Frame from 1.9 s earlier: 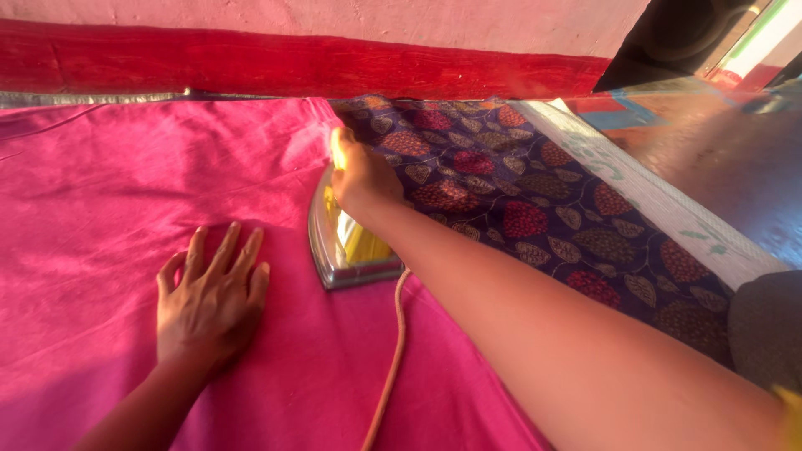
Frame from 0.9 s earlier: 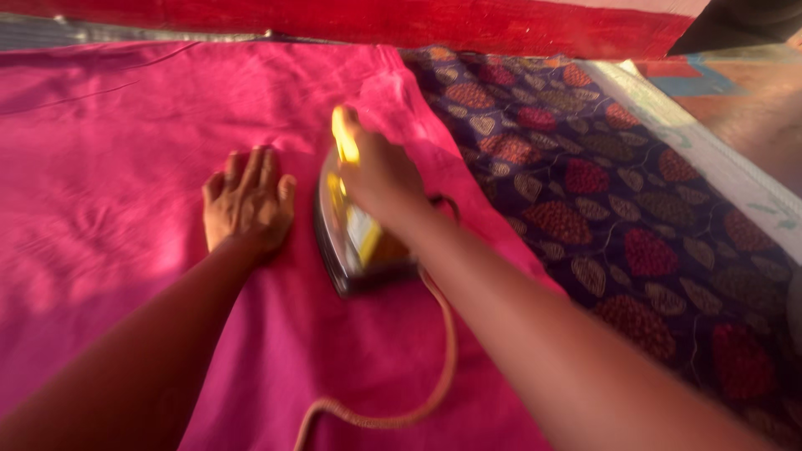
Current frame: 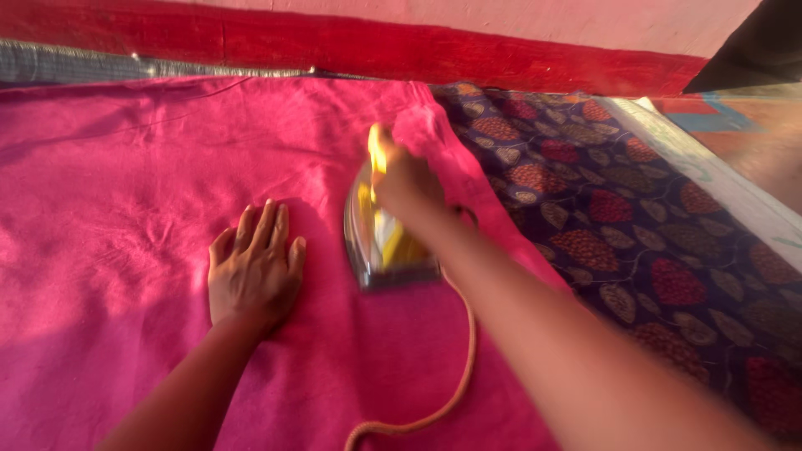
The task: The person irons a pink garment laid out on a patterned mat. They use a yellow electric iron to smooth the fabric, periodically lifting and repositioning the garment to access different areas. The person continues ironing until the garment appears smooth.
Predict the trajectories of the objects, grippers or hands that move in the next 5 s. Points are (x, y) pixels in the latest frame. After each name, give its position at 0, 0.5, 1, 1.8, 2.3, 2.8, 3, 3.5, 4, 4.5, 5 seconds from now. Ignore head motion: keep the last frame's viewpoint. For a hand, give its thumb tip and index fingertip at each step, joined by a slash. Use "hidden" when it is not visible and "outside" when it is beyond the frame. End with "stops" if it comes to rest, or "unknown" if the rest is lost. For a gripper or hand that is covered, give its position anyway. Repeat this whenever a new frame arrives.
yellow electric iron: (386, 223) (476, 257) (444, 243) (424, 159) (400, 205) (385, 148) (387, 177) (409, 223) (389, 156) (431, 299) (442, 306)
left hand: (298, 243)/(278, 206) (329, 245)/(340, 201) (330, 179)/(327, 148) (308, 129)/(289, 110) (257, 156)/(235, 118) (252, 152)/(240, 128) (251, 163)/(248, 140) (232, 169)/(224, 136) (232, 178)/(258, 150) (329, 287)/(331, 235) outside/(273, 336)
right hand: (373, 176)/(381, 124) (477, 205)/(488, 153) (448, 194)/(451, 146) (420, 114)/(428, 78) (389, 159)/(389, 124) (369, 106)/(370, 78) (376, 135)/(377, 101) (395, 185)/(386, 147) (380, 115)/(383, 81) (422, 248)/(430, 185) (433, 245)/(450, 180)

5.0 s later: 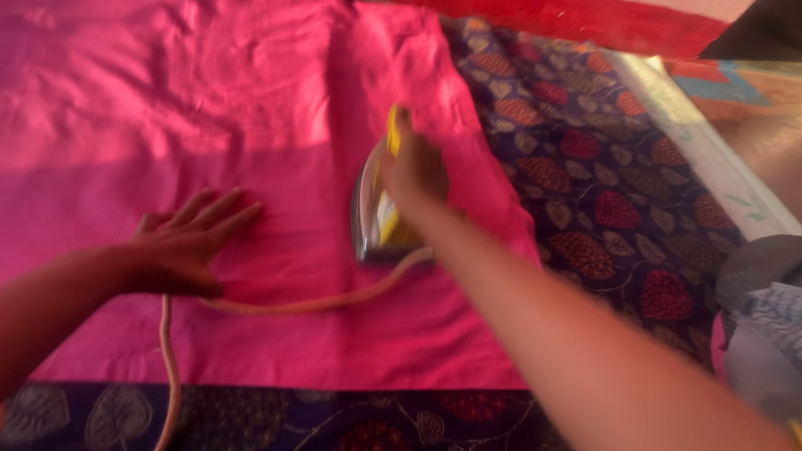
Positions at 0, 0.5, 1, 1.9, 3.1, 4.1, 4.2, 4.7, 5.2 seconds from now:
yellow electric iron: (388, 200) (389, 285) (404, 227) (478, 351) (384, 303) (252, 300) (202, 313) (91, 362) outside
left hand: (224, 304)/(256, 206) (278, 283)/(252, 197) (275, 313)/(270, 207) (352, 229)/(312, 182) (233, 270)/(196, 220) (71, 243)/(38, 201) (63, 240)/(26, 198) outside outside
right hand: (386, 150)/(405, 98) (391, 241)/(414, 180) (406, 174)/(433, 124) (502, 305)/(560, 268) (384, 251)/(403, 190) (243, 244)/(264, 178) (185, 248)/(194, 176) (75, 289)/(90, 208) outside

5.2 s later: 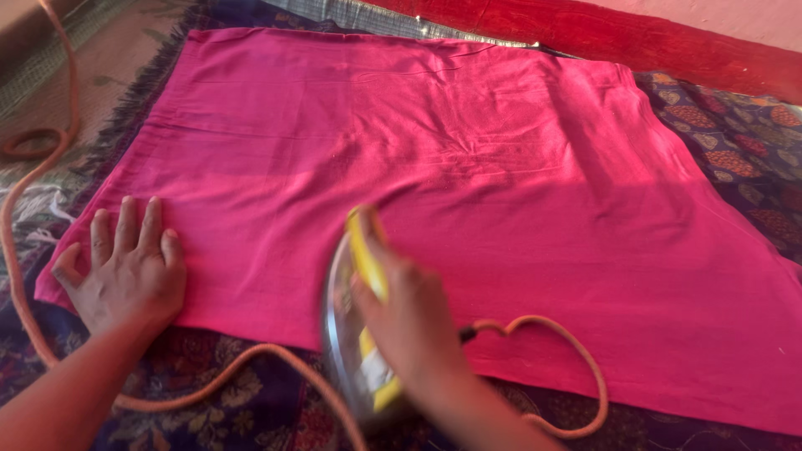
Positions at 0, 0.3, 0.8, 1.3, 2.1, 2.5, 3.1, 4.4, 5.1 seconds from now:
yellow electric iron: (367, 323) (315, 261) (262, 293) (200, 298) (226, 333) (235, 333) (233, 202) outside outside
left hand: (166, 238)/(149, 199) (147, 237)/(134, 198) (52, 258)/(19, 268) (2, 264)/outside (24, 151)/(38, 168) (101, 261)/(85, 270) (149, 80)/(153, 131) outside outside
right hand: (356, 277)/(370, 205) (283, 217)/(297, 150) (182, 272)/(144, 201) (122, 284)/(64, 228) (163, 336)/(107, 262) (173, 339)/(167, 250) (125, 129)/(134, 127) outside (21, 100)/outside

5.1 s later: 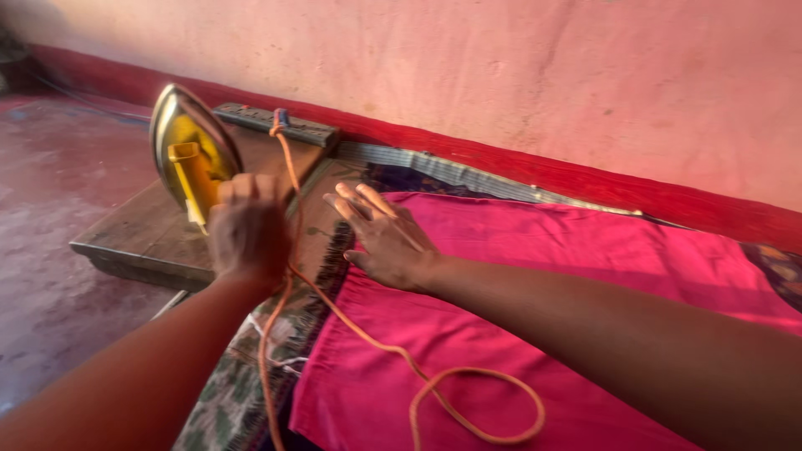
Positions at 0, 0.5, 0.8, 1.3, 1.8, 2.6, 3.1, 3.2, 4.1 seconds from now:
pink garment: (539, 307) (539, 307) (539, 307) (539, 307) (539, 307) (539, 307) (540, 298) (561, 301) (606, 137)
left hand: (280, 215)/(265, 197) (457, 408)/(455, 340) (406, 428)/(406, 400) outside/(83, 422) outside/(398, 434) (436, 448)/(437, 401) (455, 371)/(445, 367) (479, 337)/(470, 327) outside
right hand: (346, 255)/(329, 191) (470, 371)/(421, 311) (471, 415)/(420, 359) outside/(367, 422) outside outside/(463, 407) outside/(547, 386) outside/(595, 382) outside

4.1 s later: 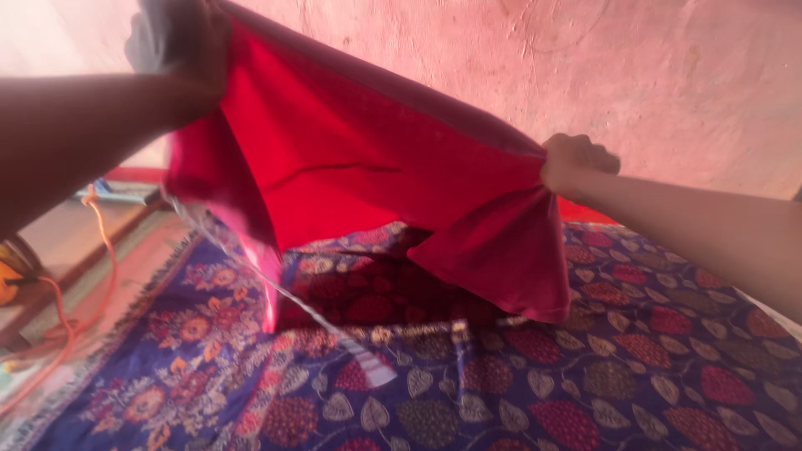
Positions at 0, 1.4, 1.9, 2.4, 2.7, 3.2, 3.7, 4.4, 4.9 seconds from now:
pink garment: (363, 169) (377, 355) (377, 337) (357, 323) (354, 328) (349, 340) (342, 339) (381, 313) (393, 299)
left hand: (213, 9)/(194, 22) (264, 254)/(261, 252) (229, 253)/(216, 270) (273, 226)/(240, 196) (287, 257)/(262, 207) (304, 365)/(292, 328) outside/(301, 390) (306, 323)/(318, 279) (320, 259)/(312, 247)
right hand: (542, 165)/(545, 162) (490, 295)/(500, 305) (501, 243)/(501, 237) (469, 206)/(491, 171) (426, 285)/(424, 233) (386, 394)/(393, 345) (371, 429)/(360, 394) (332, 326)/(357, 285) (355, 295)/(362, 243)

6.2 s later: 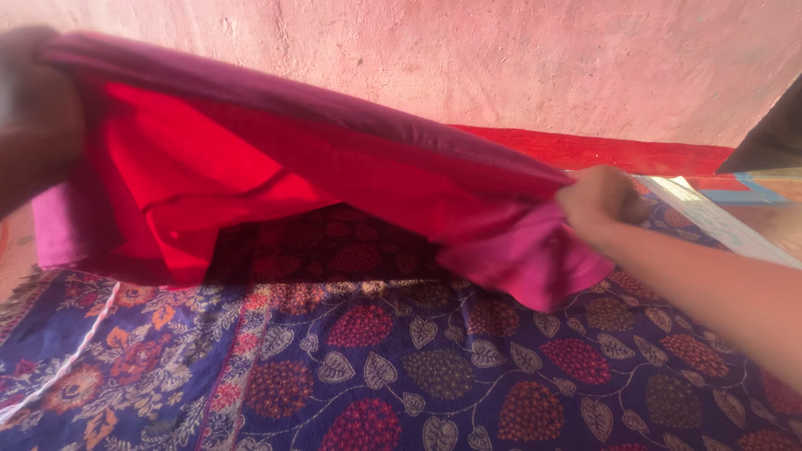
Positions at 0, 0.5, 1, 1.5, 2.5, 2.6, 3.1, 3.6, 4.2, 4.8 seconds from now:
pink garment: (313, 169) (361, 292) (377, 293) (406, 34) (367, 294) (368, 300) (368, 300) (362, 296) (337, 265) (340, 248)
left hand: (61, 95)/(77, 91) (97, 375)/(130, 384) (136, 348)/(141, 345) (82, 121)/(90, 112) (138, 383)/(158, 395) (167, 346)/(184, 353) (198, 369)/(183, 331) (102, 382)/(77, 383) (170, 269)/(150, 248) (200, 184)/(186, 203)
right hand: (572, 193)/(573, 190) (658, 248)/(632, 255) (627, 288)/(620, 294) (666, 4)/(648, 1) (623, 351)/(607, 356) (569, 308)/(552, 298) (321, 364)/(306, 330) (285, 371)/(279, 332) (238, 266)/(237, 237) (246, 265)/(243, 232)

